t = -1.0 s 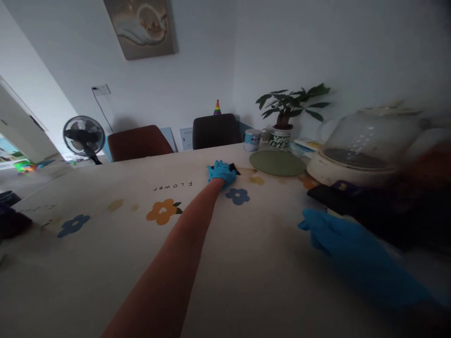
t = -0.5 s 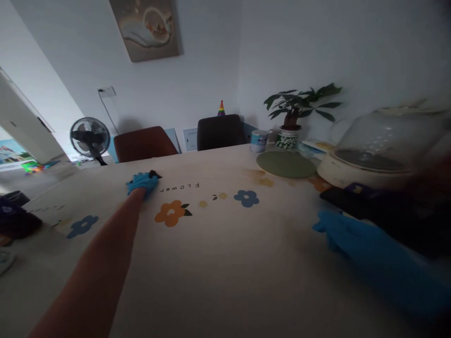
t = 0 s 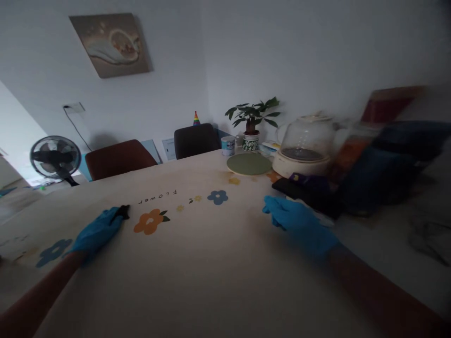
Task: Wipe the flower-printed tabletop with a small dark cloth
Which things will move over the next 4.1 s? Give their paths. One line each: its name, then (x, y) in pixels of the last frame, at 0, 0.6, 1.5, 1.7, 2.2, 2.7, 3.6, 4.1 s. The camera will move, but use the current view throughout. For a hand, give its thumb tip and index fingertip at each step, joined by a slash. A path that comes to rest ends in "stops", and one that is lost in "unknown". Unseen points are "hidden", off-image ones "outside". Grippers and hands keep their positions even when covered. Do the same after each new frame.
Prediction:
small dark cloth: (123, 212) (221, 169) (230, 183) (223, 175) (240, 185) (233, 214) (211, 180) (216, 239)
left hand: (118, 215)/(119, 209) (220, 172)/(220, 170) (223, 182)/(231, 183) (217, 178)/(224, 176) (241, 188)/(245, 183) (236, 222)/(237, 211) (215, 184)/(214, 181) (220, 252)/(220, 231)
right hand: (265, 198)/(266, 213) (266, 203)/(262, 216) (259, 212)/(254, 218) (259, 210)/(260, 222) (262, 210)/(257, 219) (263, 206)/(257, 213) (265, 199)/(263, 208) (269, 201)/(260, 198)

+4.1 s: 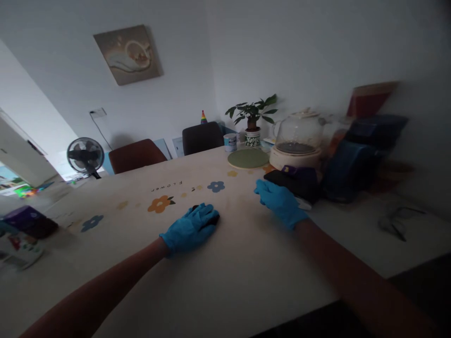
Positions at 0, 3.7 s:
gray-brown rag: (42, 228) outside
left hand: (213, 226)/(215, 213) (129, 231)/(136, 219)
right hand: (257, 188)/(251, 186) outside

